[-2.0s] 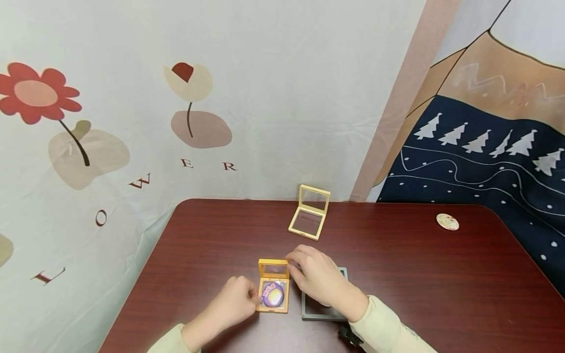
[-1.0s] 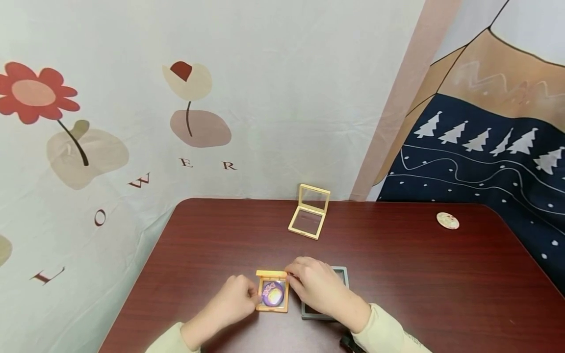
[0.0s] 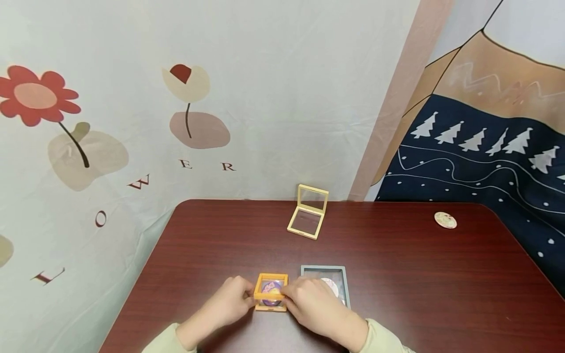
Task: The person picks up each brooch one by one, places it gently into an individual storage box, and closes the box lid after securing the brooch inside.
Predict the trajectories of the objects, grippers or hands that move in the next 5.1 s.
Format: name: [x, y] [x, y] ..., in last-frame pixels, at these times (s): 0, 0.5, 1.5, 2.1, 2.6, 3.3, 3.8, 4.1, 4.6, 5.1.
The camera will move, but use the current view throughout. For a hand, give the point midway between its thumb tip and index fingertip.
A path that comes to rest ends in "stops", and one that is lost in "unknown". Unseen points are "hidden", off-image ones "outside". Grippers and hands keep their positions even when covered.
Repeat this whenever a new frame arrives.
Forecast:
left hand: [248, 307] [245, 308] [250, 308] [249, 311] [249, 311] [248, 310] [249, 305] [250, 292] [256, 265] [263, 246]
right hand: [275, 301] [278, 309] [279, 312] [282, 313] [281, 313] [304, 277] [344, 263] [361, 259] [385, 248] [406, 231]

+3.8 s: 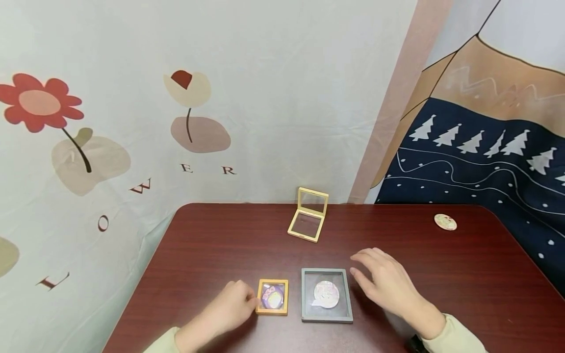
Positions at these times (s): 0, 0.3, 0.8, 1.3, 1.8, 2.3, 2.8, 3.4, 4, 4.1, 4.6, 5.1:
round cream patterned brooch: [445, 222] [445, 222] [445, 222] [445, 222] [445, 222] [445, 222] [445, 222] [443, 219] [443, 218] [444, 219] [444, 216] [443, 209]
left hand: [249, 308] [250, 295] [256, 268] [264, 249] [270, 234] [276, 220] [283, 218] [286, 219] [284, 230] stops
right hand: [345, 265] [361, 261] [385, 250] [406, 233] [421, 221] [430, 215] [434, 216] [438, 220] [440, 221] [440, 222] [439, 218] [437, 211]

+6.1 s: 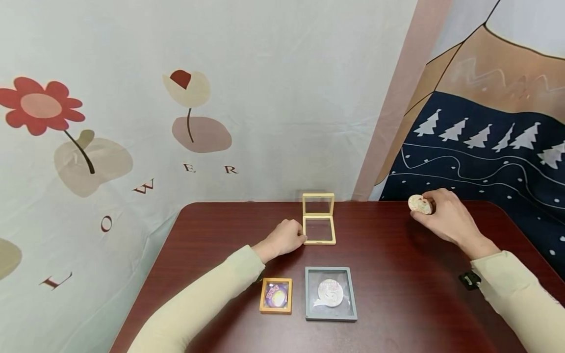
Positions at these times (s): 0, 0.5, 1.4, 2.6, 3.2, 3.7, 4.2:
pale yellow display box: [319, 219] [322, 222] [326, 228] stops
round cream patterned brooch: [420, 205] [399, 209] [368, 217] [336, 233] [331, 239] stops
left hand: [297, 242] [298, 245] [303, 250] stops
right hand: [412, 205] [391, 209] [358, 218] [327, 235] [322, 241] [320, 244] [322, 238]

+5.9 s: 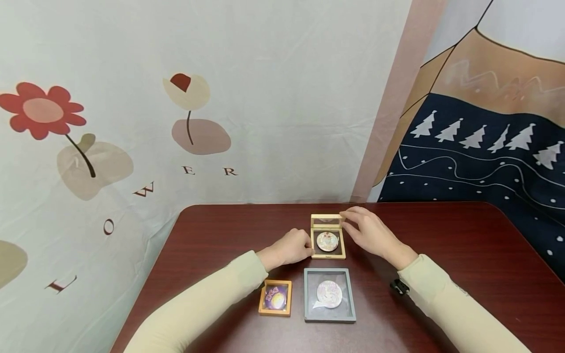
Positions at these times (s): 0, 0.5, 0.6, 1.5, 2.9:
right hand: [333, 220] [334, 231] [334, 234] [335, 253] [338, 256]

